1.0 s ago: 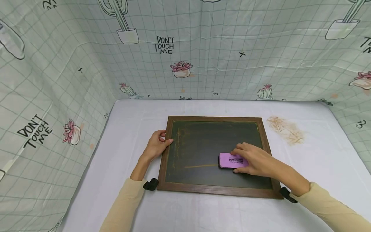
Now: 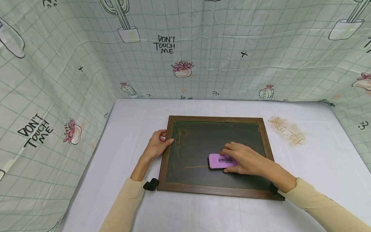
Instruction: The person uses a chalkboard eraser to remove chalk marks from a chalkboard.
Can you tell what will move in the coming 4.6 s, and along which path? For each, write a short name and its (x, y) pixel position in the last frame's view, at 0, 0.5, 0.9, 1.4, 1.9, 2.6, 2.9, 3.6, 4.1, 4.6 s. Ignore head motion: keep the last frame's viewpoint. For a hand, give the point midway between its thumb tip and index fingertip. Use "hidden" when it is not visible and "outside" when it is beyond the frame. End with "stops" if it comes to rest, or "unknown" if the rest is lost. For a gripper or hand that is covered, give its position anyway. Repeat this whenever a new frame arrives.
purple chalkboard eraser: (223, 162) (216, 162) (209, 162) (201, 163) (193, 164) (202, 164) (207, 164) (221, 164) (233, 164) (239, 164)
right hand: (223, 163) (216, 163) (209, 163) (201, 165) (194, 166) (202, 166) (207, 166) (221, 165) (232, 165) (237, 165)

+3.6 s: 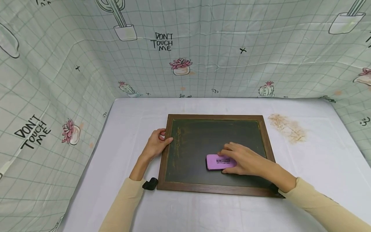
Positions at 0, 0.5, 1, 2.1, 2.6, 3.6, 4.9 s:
purple chalkboard eraser: (221, 162) (233, 162) (239, 162) (250, 145) (257, 136) (273, 122) hidden
right hand: (221, 164) (233, 164) (237, 164) (249, 148) (256, 139) (272, 125) unknown

